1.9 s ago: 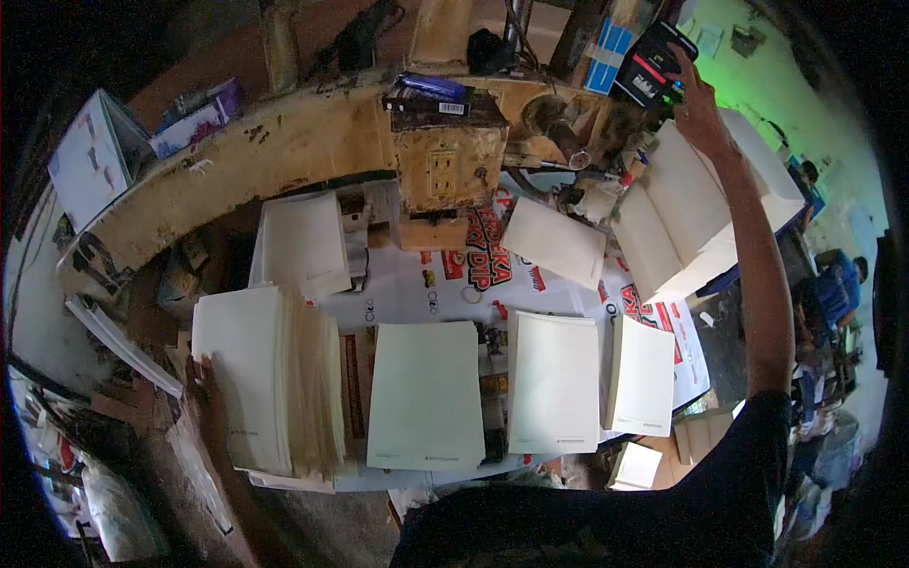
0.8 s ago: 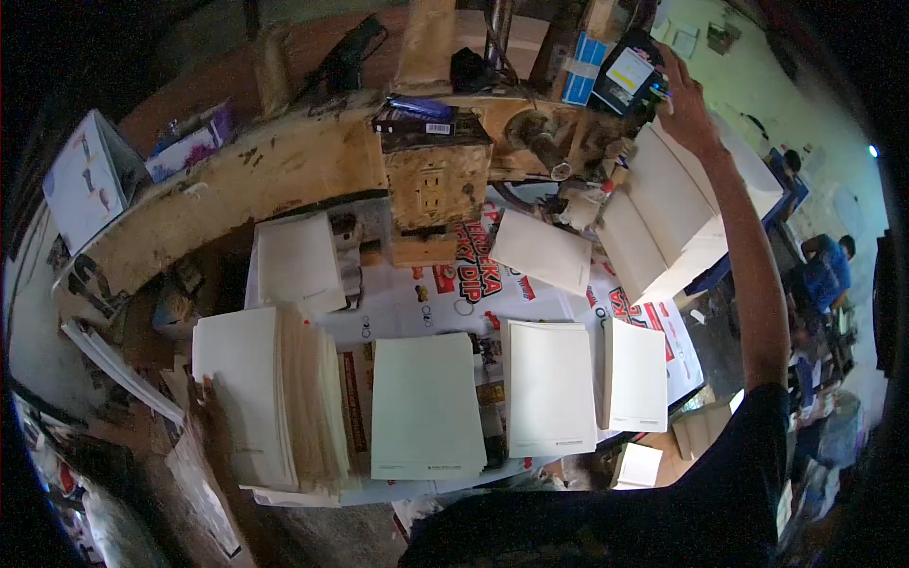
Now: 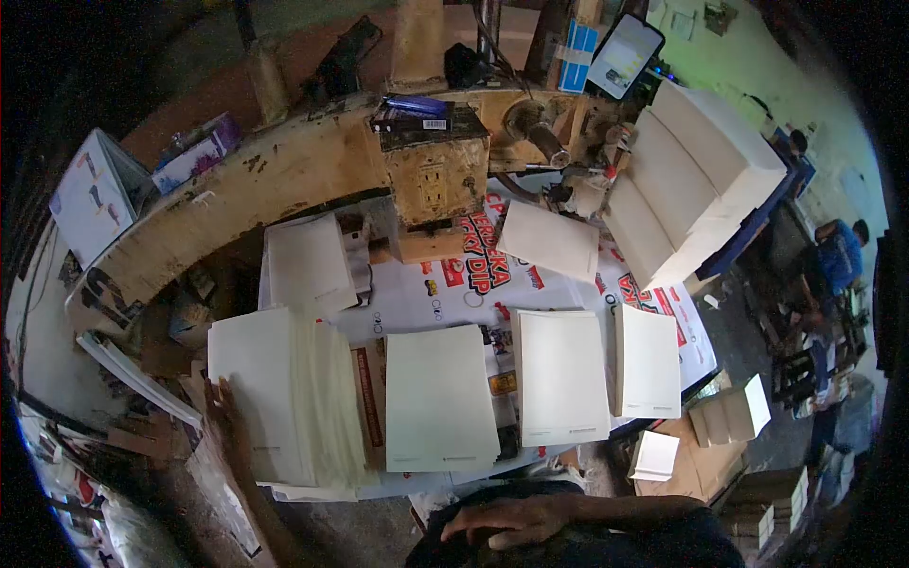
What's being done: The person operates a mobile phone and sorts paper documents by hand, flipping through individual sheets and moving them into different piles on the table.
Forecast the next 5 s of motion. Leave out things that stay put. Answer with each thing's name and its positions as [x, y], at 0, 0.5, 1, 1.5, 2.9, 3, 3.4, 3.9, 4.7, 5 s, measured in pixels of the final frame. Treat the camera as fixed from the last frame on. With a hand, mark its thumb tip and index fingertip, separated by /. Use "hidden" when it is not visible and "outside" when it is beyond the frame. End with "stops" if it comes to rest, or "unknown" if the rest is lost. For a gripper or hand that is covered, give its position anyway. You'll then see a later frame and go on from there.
folded cream paper sheets: [649, 362] [649, 362] [649, 362] [649, 362] [652, 361] [652, 367] [613, 364] [563, 381] [440, 398] [453, 407]
folded cream paper sheet: [440, 398] [440, 398] [440, 398] [440, 398] [440, 398] [440, 398] [440, 398] [434, 388] [451, 401] [469, 411]
left hand: [226, 379]/[209, 372] [228, 380]/[210, 372] [227, 382]/[210, 376] [228, 381]/[209, 375] [573, 422]/[571, 414] [553, 420]/[548, 412] [501, 473]/[484, 436] [436, 445]/[424, 446] [402, 413]/[382, 387] [461, 427]/[429, 403]
right hand: [489, 553]/[451, 528] [576, 347]/[566, 292] [636, 90]/[640, 40] [672, 75]/[696, 28] [683, 394]/[690, 390] [685, 394]/[691, 385] [658, 400]/[665, 382] [598, 418]/[610, 393] [493, 455]/[484, 411] [560, 431]/[537, 413]

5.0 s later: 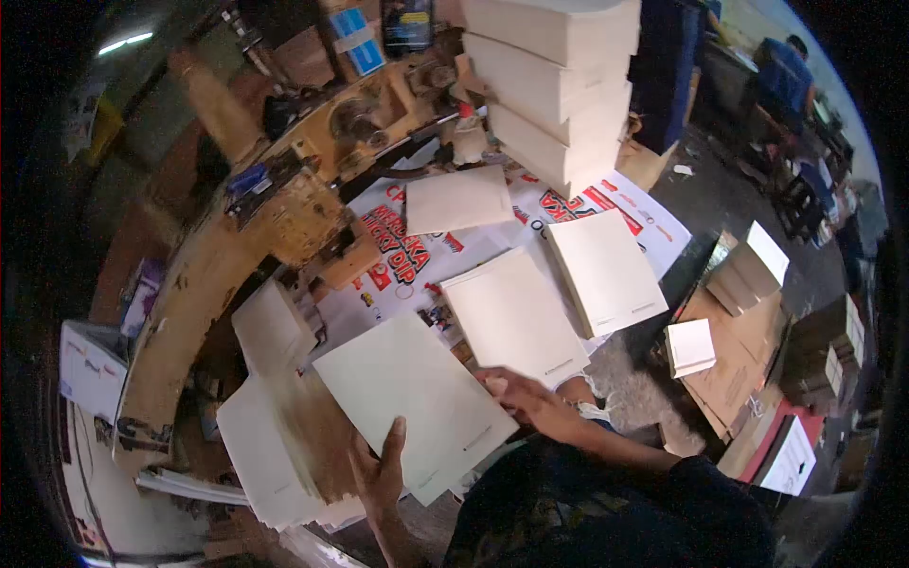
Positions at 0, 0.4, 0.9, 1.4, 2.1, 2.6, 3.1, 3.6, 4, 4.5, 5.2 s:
folded cream paper sheets: [415, 398] [531, 333] [754, 272] [725, 240] [624, 275] [550, 304] [512, 324] [420, 374] [370, 393] [245, 444] hidden
folded cream paper sheet: [415, 398] [545, 331] [755, 272] [725, 240] hidden hidden hidden hidden hidden hidden hidden
folded cream paper sheet: [606, 271] [606, 271] [598, 260] [593, 253] [614, 280] hidden hidden hidden hidden hidden hidden
folded cream paper sheet: [514, 319] [514, 319] [514, 319] [514, 319] [518, 312] [492, 335] [518, 322] hidden hidden hidden hidden
folded cream paper sheet: hidden [417, 386] [417, 386] [417, 386] [417, 386] [417, 386] [407, 382] [383, 389] [370, 392] hidden hidden
left hand: [399, 417]/[373, 406] [516, 338]/[505, 324] [654, 299]/[644, 292] [636, 281]/[621, 293] [566, 364]/[549, 359] [474, 423]/[444, 392] [416, 436]/[405, 436] [366, 426]/[350, 415] [345, 429]/[322, 417] [234, 464]/[222, 463] [570, 372]/[552, 352]
right hand: [500, 386]/[482, 374] [609, 343]/[595, 331] [780, 301]/[782, 288] [752, 260]/[751, 246] [672, 268]/[675, 272] [596, 314]/[602, 282] [562, 338]/[568, 306] [446, 400]/[451, 359] [429, 433]/[417, 380] [642, 286]/[662, 263] [674, 280]/[670, 278]

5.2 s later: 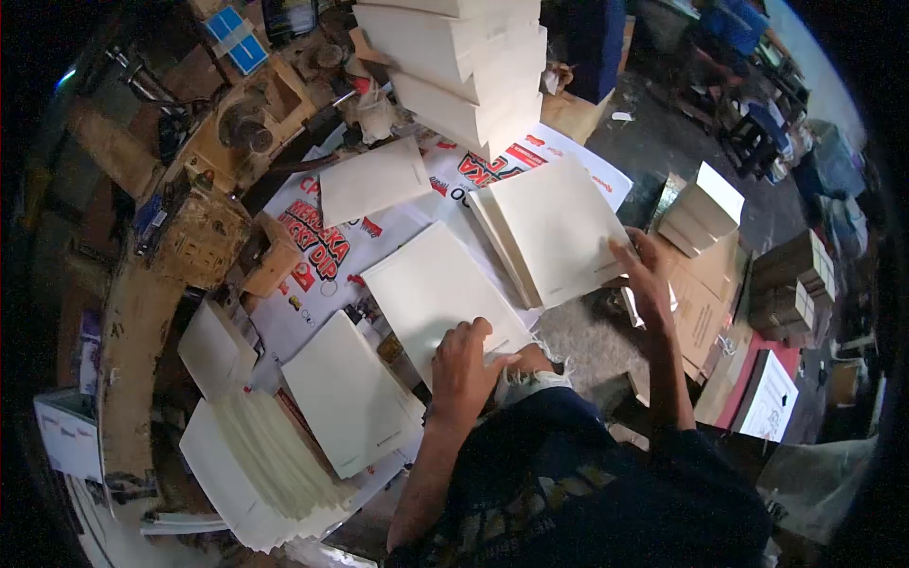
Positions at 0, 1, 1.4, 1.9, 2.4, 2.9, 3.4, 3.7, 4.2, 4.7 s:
folded cream paper sheets: [557, 230] [470, 277] [446, 304] [353, 387] [329, 379] [662, 212] [661, 193] [605, 208] [562, 240] [539, 234]
folded cream paper sheet: [351, 393] [351, 393] [333, 391] [336, 401] [327, 379] [663, 212] [663, 192] hidden hidden hidden
folded cream paper sheet: hidden [539, 229] [539, 229] [539, 229] [539, 229] [539, 229] [538, 217] [535, 213] [563, 239] hidden
left hand: [510, 350]/[487, 331] [418, 445]/[377, 398] [340, 442]/[338, 445] [300, 433]/[297, 427] [325, 421]/[277, 411] [598, 274]/[580, 254] [584, 253]/[571, 263] [577, 242]/[566, 252] [497, 346]/[478, 336] [430, 356]/[425, 349]
right hand: [616, 236]/[611, 233] [521, 281]/[525, 260] [493, 318]/[494, 288] [384, 406]/[374, 371] [428, 342]/[419, 317] [696, 232]/[693, 221] [698, 200]/[694, 197] [645, 202]/[639, 194] [590, 213]/[590, 209] [578, 232]/[572, 214]

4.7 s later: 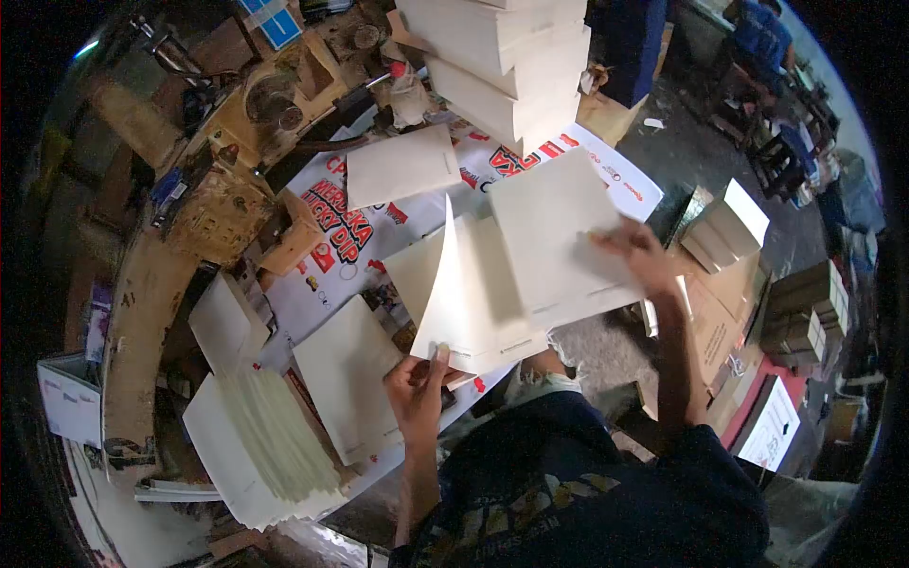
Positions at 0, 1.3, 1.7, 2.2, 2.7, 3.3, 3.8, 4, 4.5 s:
folded cream paper sheets: [565, 236] [330, 396] [193, 458] [220, 454] [220, 454] [220, 454] hidden hidden hidden
folded cream paper sheets: hidden [562, 237] [562, 237] [562, 237] [562, 237] [565, 234] [508, 262] [465, 294] [448, 314]
folded cream paper sheet: hidden [458, 297] [458, 297] [458, 297] [458, 297] [451, 288] [430, 311] [461, 297] hidden
folded cream paper sheet: hidden hidden [355, 379] [355, 379] [355, 379] [355, 379] [355, 379] [355, 379] [322, 391]
left hand: [447, 351]/[442, 343] [303, 431]/[291, 421] [186, 480]/[187, 479] [214, 463]/[201, 464] [520, 353]/[506, 329] [499, 342]/[476, 346] [430, 411]/[387, 384] [407, 436]/[383, 408] [308, 443]/[310, 431]
right hand: [606, 239]/[601, 220] [376, 406]/[367, 368] [464, 357]/[446, 334] [608, 253]/[626, 233] [610, 252]/[629, 233] [617, 239]/[618, 238] [570, 272]/[564, 248] [528, 285]/[522, 265] [491, 339]/[497, 287]

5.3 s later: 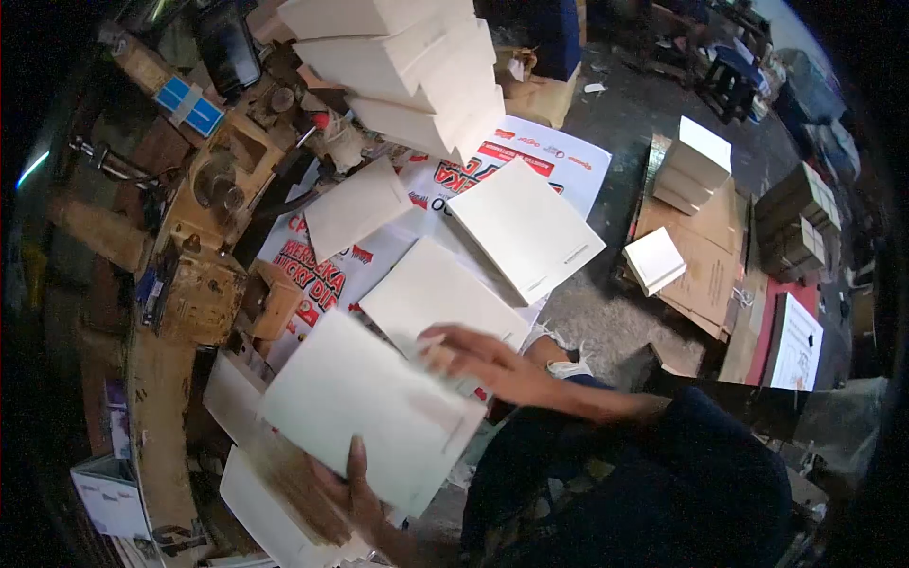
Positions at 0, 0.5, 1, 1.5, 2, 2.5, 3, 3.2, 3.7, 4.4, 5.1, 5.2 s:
folded cream paper sheets: [372, 412] [642, 182] [649, 168] [656, 179] [569, 208] [544, 230] [450, 308] [443, 313] [445, 313] [278, 479] [262, 513] [262, 516]
folded cream paper sheet: [372, 412] [641, 182] [648, 169] [655, 180] hidden hidden hidden hidden hidden hidden hidden hidden
folded cream paper sheet: [524, 229] [524, 229] [525, 216] [523, 210] [520, 228] [543, 230] hidden hidden hidden hidden hidden hidden
folded cream paper sheet: [440, 298] [440, 298] [440, 298] [440, 298] [440, 298] [429, 306] [380, 355] [418, 326] hidden hidden hidden hidden
folded cream paper sheet: hidden [367, 415] [367, 415] [367, 415] [367, 415] [367, 415] [367, 415] [367, 415] [344, 431] [276, 480] hidden hidden
left hand: [356, 439]/[317, 426] [568, 246]/[556, 227] [582, 265]/[564, 237] [570, 248]/[551, 265] [537, 301]/[512, 290] [454, 355]/[449, 359] [421, 436]/[389, 419] [432, 454]/[401, 433] [333, 491]/[333, 477] [264, 528]/[245, 524] [238, 518]/[216, 527] [277, 484]/[250, 480]
right hand: [446, 360]/[424, 334] [694, 213]/[696, 195] [690, 194]/[686, 177] [702, 197]/[700, 180] [618, 212]/[619, 189] [586, 220]/[586, 207] [488, 313]/[490, 273] [488, 318]/[482, 284] [476, 314]/[485, 285] [389, 463]/[370, 438] [582, 232]/[596, 205] [592, 236]/[603, 216]

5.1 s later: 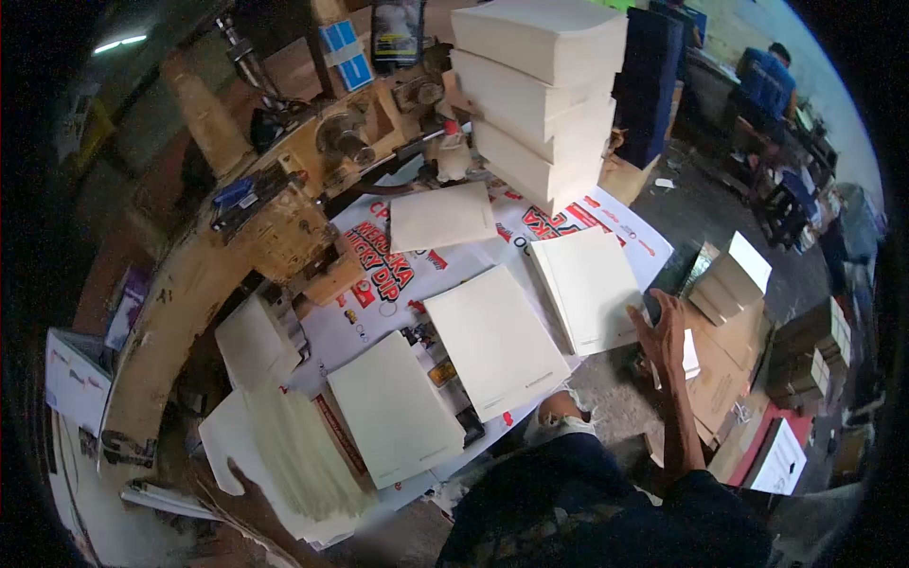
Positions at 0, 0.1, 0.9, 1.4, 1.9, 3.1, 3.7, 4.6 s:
folded cream paper sheets: [592, 288] [597, 290] [609, 289] [511, 345] [458, 365] [732, 257] [702, 259] [605, 281]
folded cream paper sheet: [395, 408] [395, 408] [395, 408] [395, 408] [354, 412] [732, 257] [702, 259] hidden
left hand: [222, 456]/[193, 456] [288, 437]/[260, 423] [513, 373]/[504, 384] [452, 450]/[426, 431] [317, 486]/[326, 456] [635, 324]/[625, 306] [617, 306]/[600, 321] [506, 369]/[497, 379]
right hand: [637, 305]/[654, 286] [643, 312]/[656, 298] [662, 303]/[655, 299] [571, 340]/[568, 331] [514, 394]/[515, 370] [759, 298]/[764, 287] [732, 291]/[735, 282] [645, 298]/[643, 286]

